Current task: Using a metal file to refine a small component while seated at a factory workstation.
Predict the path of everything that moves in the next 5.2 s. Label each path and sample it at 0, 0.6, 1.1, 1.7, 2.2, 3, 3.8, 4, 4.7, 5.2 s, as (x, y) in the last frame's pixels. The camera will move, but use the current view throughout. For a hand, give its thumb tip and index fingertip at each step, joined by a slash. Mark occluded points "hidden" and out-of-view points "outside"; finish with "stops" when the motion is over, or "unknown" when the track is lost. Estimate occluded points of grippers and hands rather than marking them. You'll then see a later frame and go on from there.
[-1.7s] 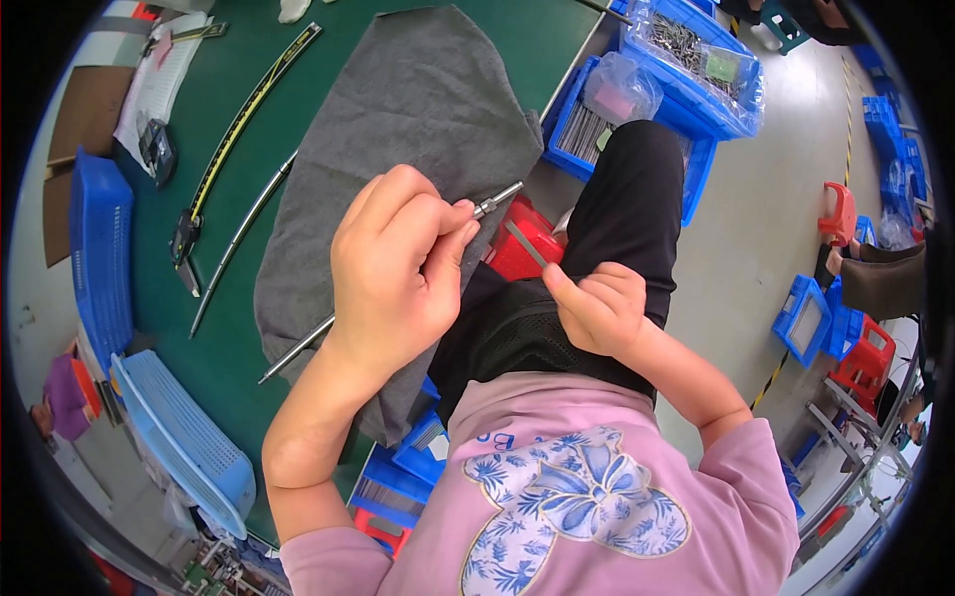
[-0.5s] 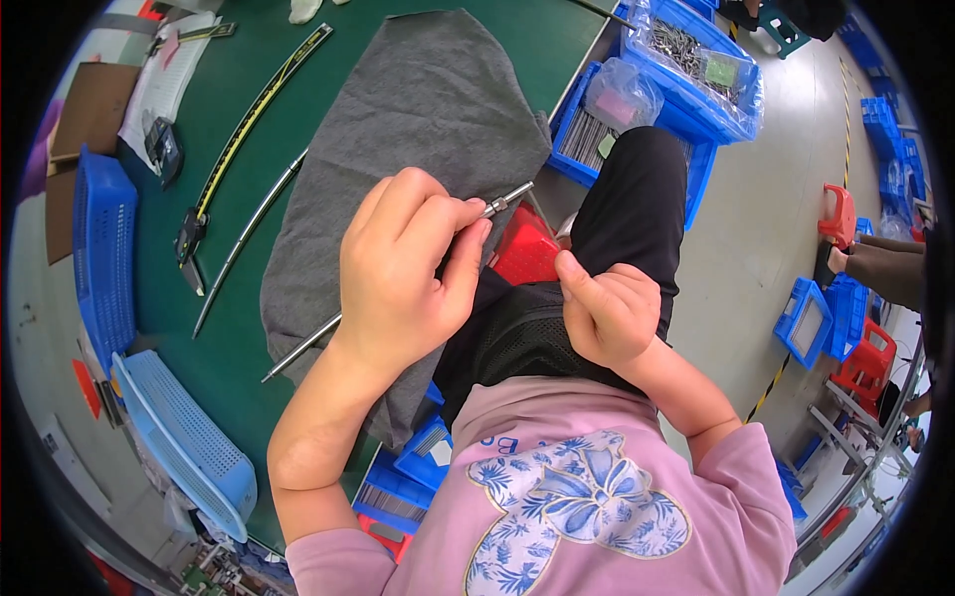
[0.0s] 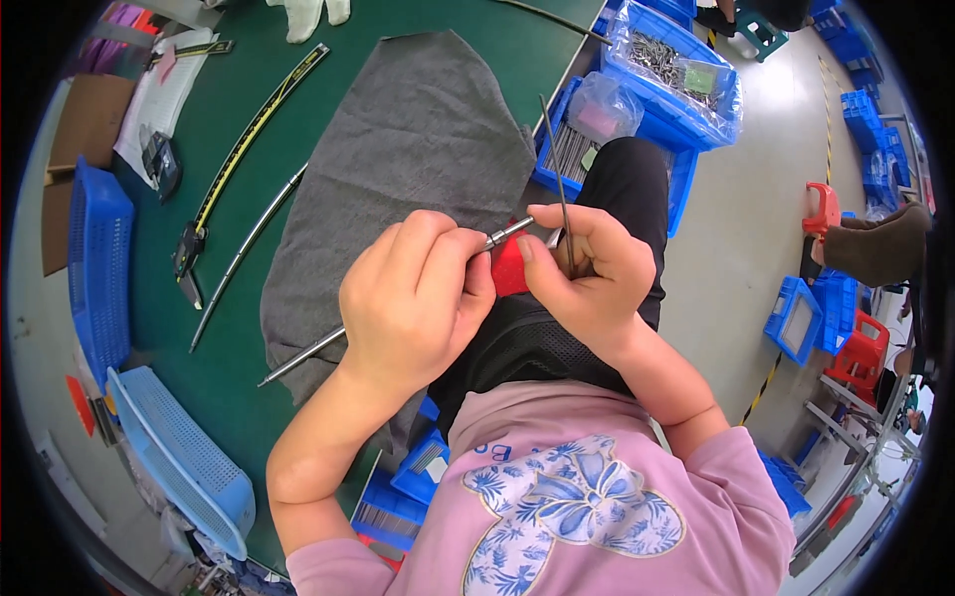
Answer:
steel rod with collared tip: (395, 297) (394, 300) (393, 300) (394, 299) (393, 296) (391, 290) (396, 293) (398, 303) (385, 319) (392, 309)
flat metal hand file: (560, 182) (548, 184) (552, 183) (521, 174) (554, 171) (528, 233) (521, 237) (524, 252) (514, 231) (523, 216)
right hand: (517, 243)/(535, 215) (524, 222)/(546, 236) (522, 222)/(545, 235) (524, 238)/(518, 208) (552, 194)/(551, 207) (533, 281)/(526, 238) (541, 283)/(517, 242) (543, 290)/(523, 255) (549, 279)/(524, 247) (553, 265)/(525, 231)

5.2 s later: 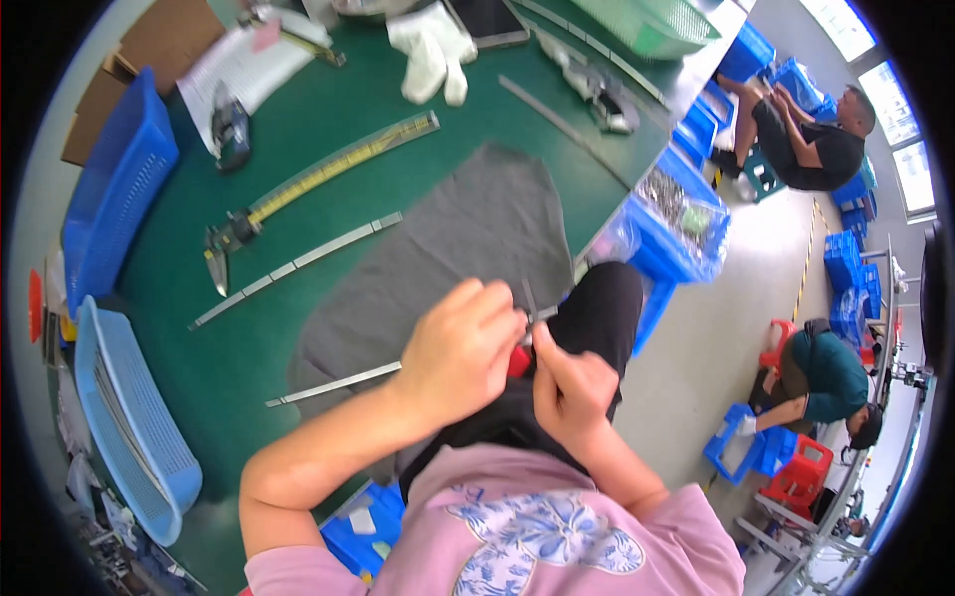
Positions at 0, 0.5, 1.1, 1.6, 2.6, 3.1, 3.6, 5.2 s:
steel rod with collared tip: (415, 361) (420, 361) (423, 357) hidden hidden (429, 355) stops
flat metal hand file: (534, 316) (540, 336) (535, 331) (533, 347) (530, 331) (531, 347) (525, 314) (521, 331)
right hand: (545, 359)/(536, 328) (550, 375)/(540, 343) (536, 364)/(530, 336) (527, 366)/(522, 341) (527, 355)/(524, 333) (529, 371)/(522, 347) (545, 372)/(532, 329) (525, 350)/(520, 329)

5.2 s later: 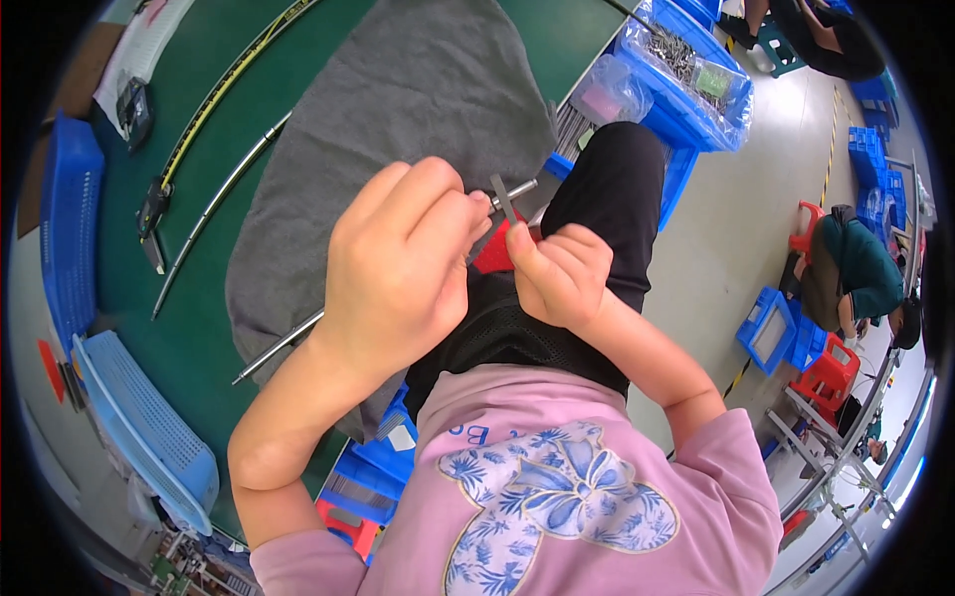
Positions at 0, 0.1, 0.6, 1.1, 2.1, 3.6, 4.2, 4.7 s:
steel rod with collared tip: (385, 271) (383, 271) (385, 274) (384, 271) (380, 269) (377, 277) (393, 345) (394, 354)
flat metal hand file: (512, 218) (503, 202) (502, 192) (523, 245) (528, 245) (567, 151) (633, 211) (646, 221)
left hand: (465, 222)/(468, 213) (466, 225)/(469, 216) (479, 211)/(472, 216) (468, 222)/(464, 216) (467, 219)/(466, 210) (466, 231)/(462, 226) (490, 313)/(491, 308) (490, 325)/(497, 321)
right hand: (523, 240)/(508, 217) (521, 241)/(505, 216) (540, 253)/(513, 212) (546, 274)/(530, 247) (548, 287)/(533, 256) (536, 193)/(529, 188) (570, 291)/(572, 280) (580, 304)/(579, 289)

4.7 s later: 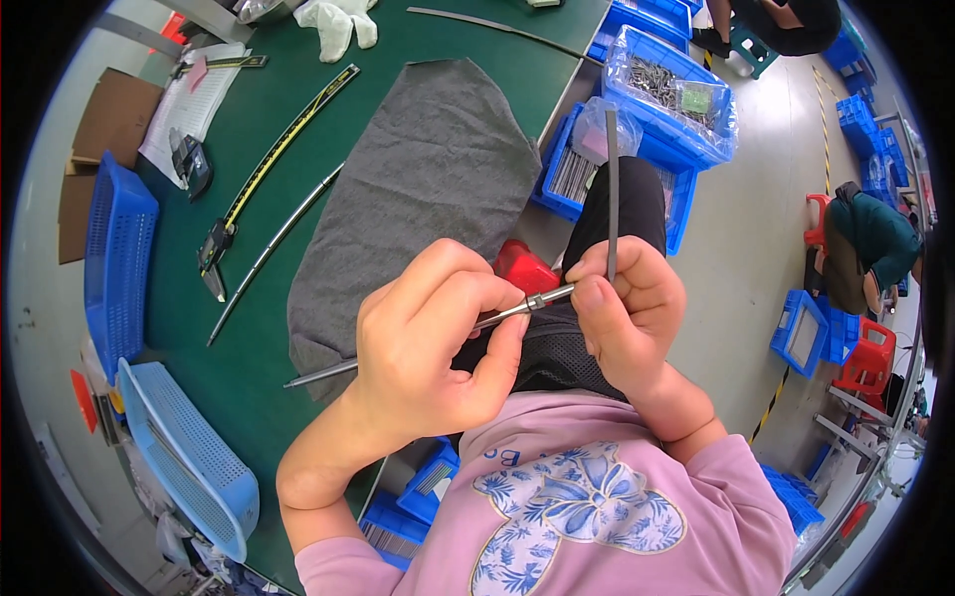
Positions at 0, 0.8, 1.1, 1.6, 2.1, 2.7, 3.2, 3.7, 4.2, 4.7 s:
steel rod with collared tip: (430, 338) (397, 379) (394, 379) (399, 369) (409, 363) (410, 363) (411, 361) (425, 318) (412, 299) (414, 299)
flat metal hand file: (613, 209) (572, 214) (583, 213) (592, 216) (606, 217) (610, 219) (607, 216) (576, 215) (553, 215) (525, 233)
left hand: (506, 314)/(509, 301) (482, 331)/(478, 326) (483, 333)/(483, 326) (481, 330)/(482, 323) (492, 333)/(488, 322) unknown
right hand: (575, 283)/(573, 274) (508, 300)/(535, 288) (525, 290)/(544, 296) (533, 291)/(549, 296) (542, 298)/(557, 299) (546, 300)/(557, 298) (547, 292)/(558, 292) (544, 248)/(541, 248) (565, 251)/(544, 258) (554, 290)/(532, 232)

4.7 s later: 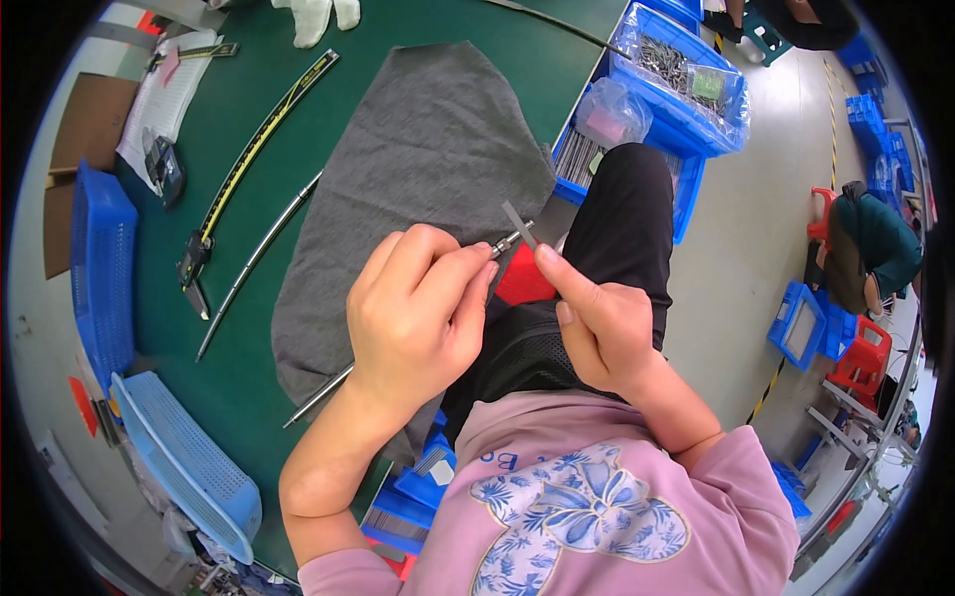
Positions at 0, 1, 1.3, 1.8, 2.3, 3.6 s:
flat metal hand file: (531, 243) (520, 246) (534, 259) (543, 271) (513, 231) (541, 268)
right hand: (560, 302)/(539, 246) (563, 310)/(526, 260) (572, 320)/(535, 266) (592, 321)/(547, 277) (561, 299)/(519, 244) (548, 300)/(526, 267)

